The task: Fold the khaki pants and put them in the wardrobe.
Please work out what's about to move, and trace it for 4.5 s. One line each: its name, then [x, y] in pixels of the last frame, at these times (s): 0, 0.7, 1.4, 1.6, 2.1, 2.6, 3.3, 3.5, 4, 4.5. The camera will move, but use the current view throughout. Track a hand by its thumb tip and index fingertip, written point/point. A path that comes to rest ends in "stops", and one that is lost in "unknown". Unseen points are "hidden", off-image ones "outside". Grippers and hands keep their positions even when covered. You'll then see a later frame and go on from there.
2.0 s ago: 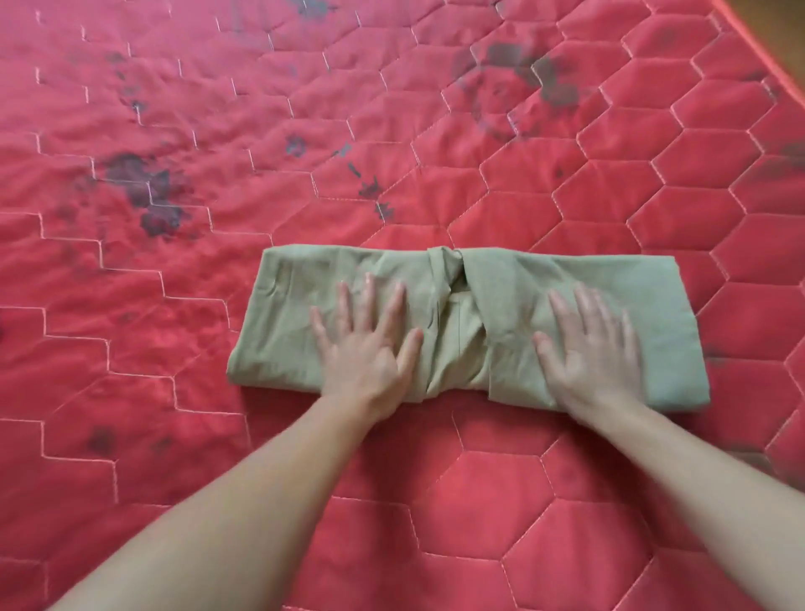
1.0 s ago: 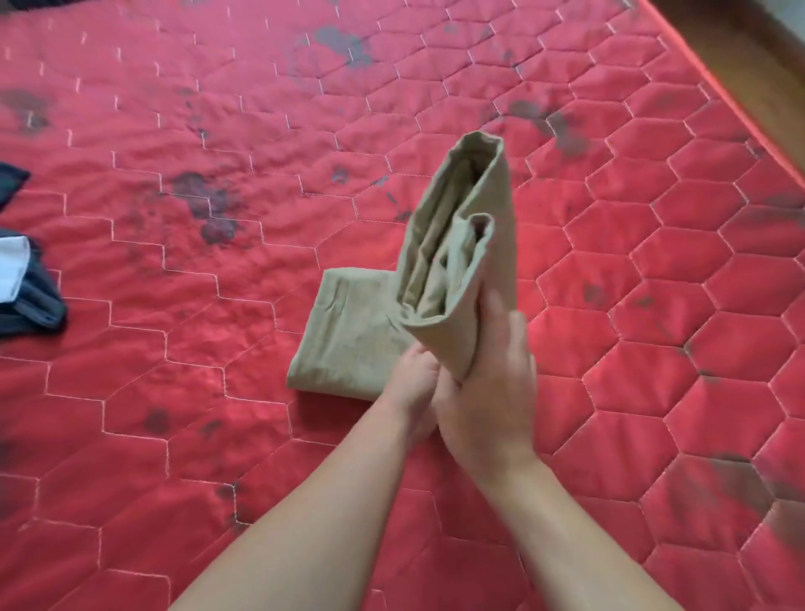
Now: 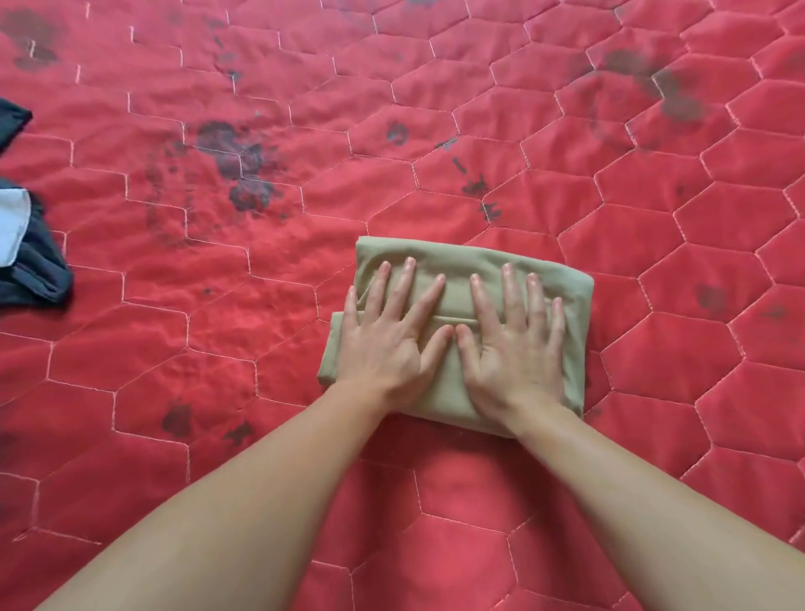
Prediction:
khaki pants: [459, 330] [468, 379] [470, 428] [474, 452] [477, 481] hidden hidden hidden hidden hidden
left hand: [445, 328]/[437, 272] [427, 382]/[400, 391] [415, 421]/[377, 391] [423, 428]/[422, 425] [413, 473]/[410, 440] unknown
right hand: [460, 328]/[478, 282] [482, 385]/[545, 341] [509, 409]/[523, 394] [509, 439]/[499, 421] [511, 467]/[498, 437] unknown

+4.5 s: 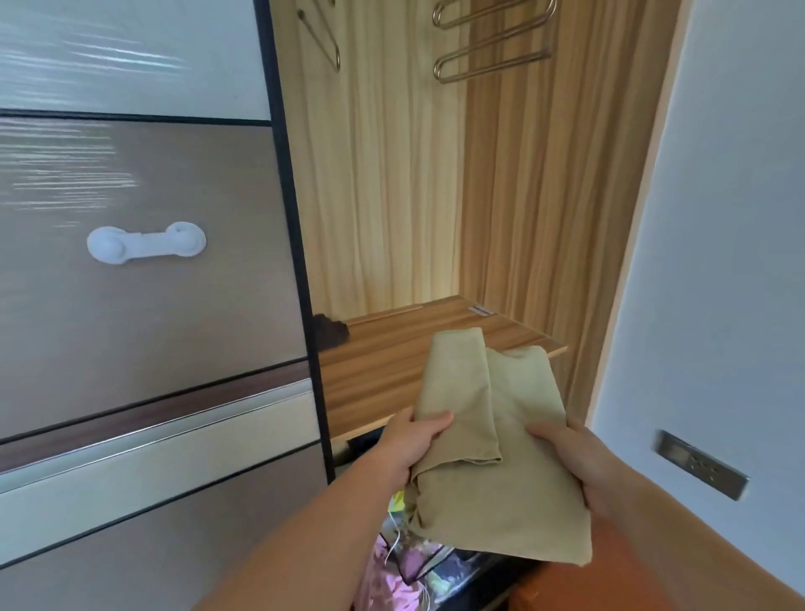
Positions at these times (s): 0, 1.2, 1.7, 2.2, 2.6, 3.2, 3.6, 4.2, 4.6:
khaki pants: [497, 451] [414, 389] [382, 381] [348, 378] [322, 380] [311, 375] [306, 375] [305, 377] [292, 327]
left hand: [457, 418]/[448, 415] [403, 371]/[389, 356] [420, 371]/[389, 357] [369, 356]/[348, 349] [339, 358]/[314, 349] [327, 352]/[304, 346] [331, 358]/[303, 346] [343, 380]/[316, 344] [311, 348]/[310, 305]
right hand: [527, 421]/[530, 412] [421, 355]/[420, 356] [383, 347]/[371, 339] [370, 356]/[364, 344] [347, 356]/[341, 347] [339, 346]/[330, 344] [326, 354]/[336, 334] [322, 348]/[331, 324] [319, 303]/[326, 271]

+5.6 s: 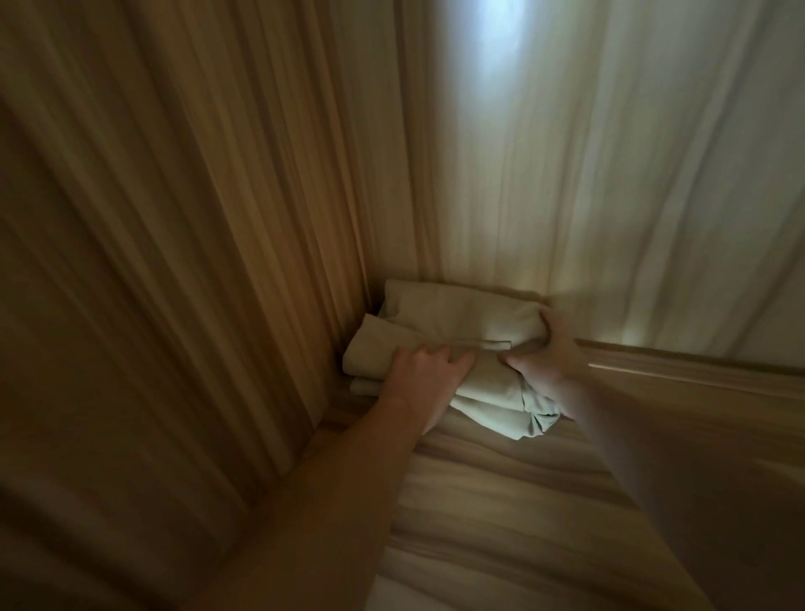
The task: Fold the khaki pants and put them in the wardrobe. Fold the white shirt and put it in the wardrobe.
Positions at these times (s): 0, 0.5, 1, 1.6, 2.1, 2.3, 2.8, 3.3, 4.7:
khaki pants: [455, 355] [491, 410] [428, 390] [433, 366] [429, 353] [426, 350] [426, 350] hidden hidden
left hand: [447, 378]/[472, 341] [473, 468]/[520, 406] [451, 474]/[449, 381] [470, 449]/[449, 350] [493, 410]/[468, 334] [535, 405]/[527, 344] unknown
right hand: [498, 353]/[532, 310] [548, 423]/[599, 340] [466, 384]/[509, 337] [464, 381]/[480, 338] [494, 366]/[506, 330] [610, 387]/[633, 349] unknown

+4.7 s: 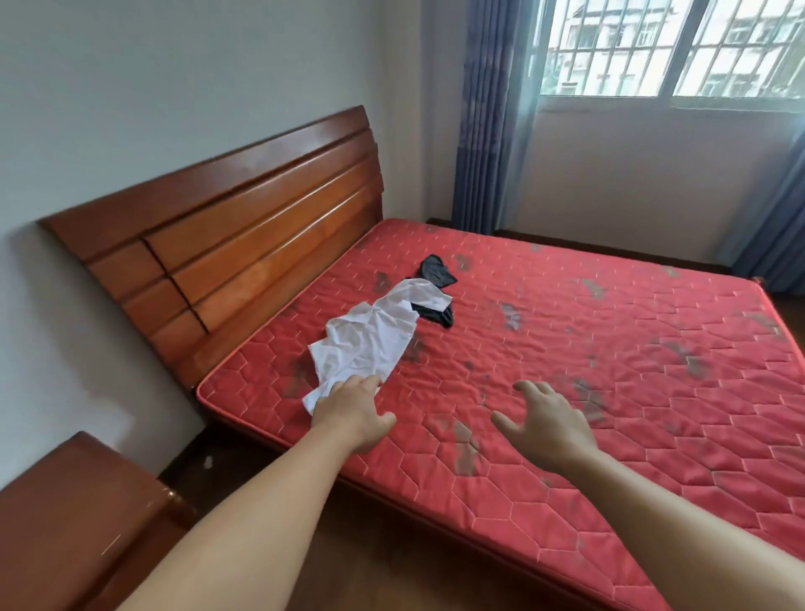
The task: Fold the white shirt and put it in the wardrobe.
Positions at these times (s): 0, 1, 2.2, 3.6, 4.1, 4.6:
white shirt: [371, 338] [371, 338] [361, 342] [520, 238] [626, 269] [647, 282]
left hand: [393, 410]/[381, 376] [322, 334]/[316, 330] [328, 353]/[322, 352] [524, 153]/[506, 161] [602, 201]/[598, 213] [699, 203]/[687, 211]
right hand: [490, 407]/[512, 380] [365, 315]/[378, 306] [351, 348]/[352, 349] [545, 158]/[543, 166] [693, 157]/[691, 172] [671, 226]/[660, 202]

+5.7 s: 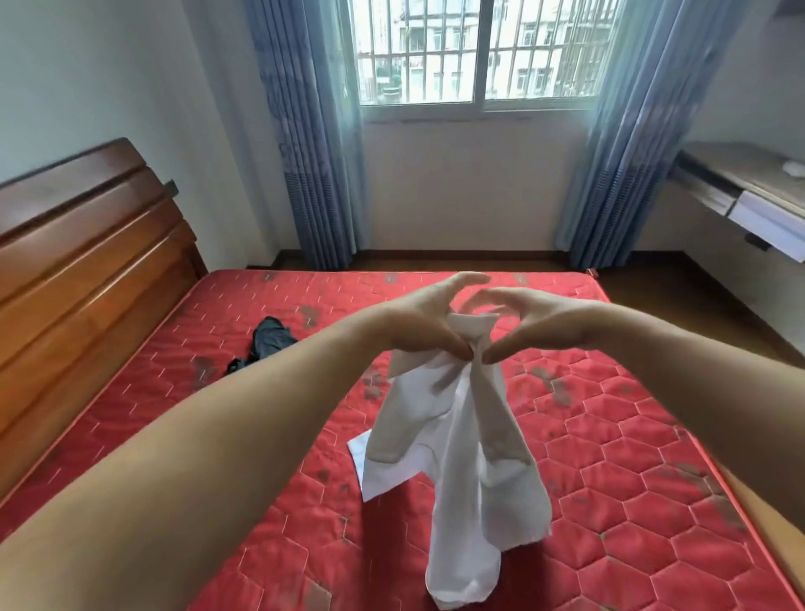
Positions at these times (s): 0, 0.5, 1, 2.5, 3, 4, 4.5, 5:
white shirt: [459, 441] [489, 413] [471, 460] [426, 468] [421, 543] [451, 541] [475, 539] [497, 537]
left hand: [470, 352]/[491, 278] [421, 381]/[410, 371] [406, 389]/[397, 375] [364, 530]/[371, 527] outside outside unknown
right hand: [484, 363]/[457, 321] [543, 285]/[506, 293] [529, 383]/[568, 383] [485, 556]/[475, 548] outside [546, 510]/[526, 506] unknown

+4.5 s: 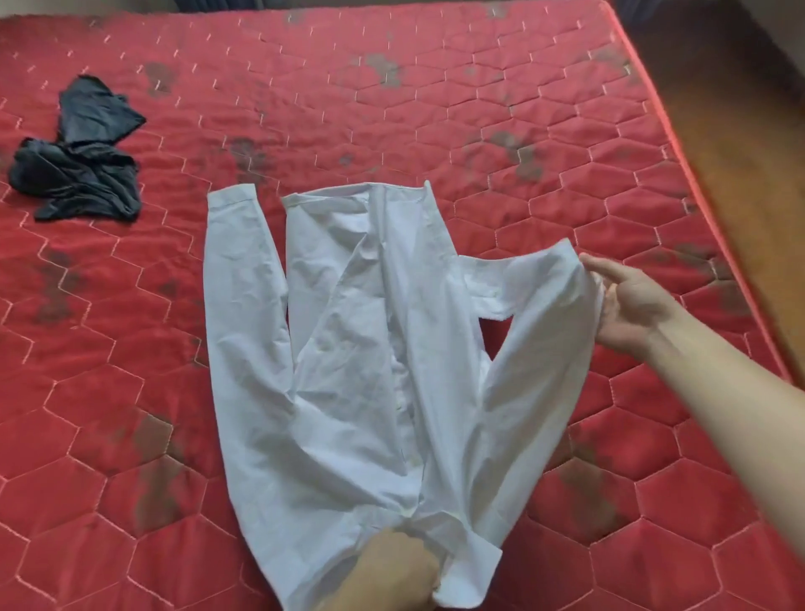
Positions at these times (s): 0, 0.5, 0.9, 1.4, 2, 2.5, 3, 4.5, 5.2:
white shirt: [352, 348] [393, 344] [396, 345] [389, 328] [401, 333] [387, 314] [383, 300] [395, 295] [386, 284]

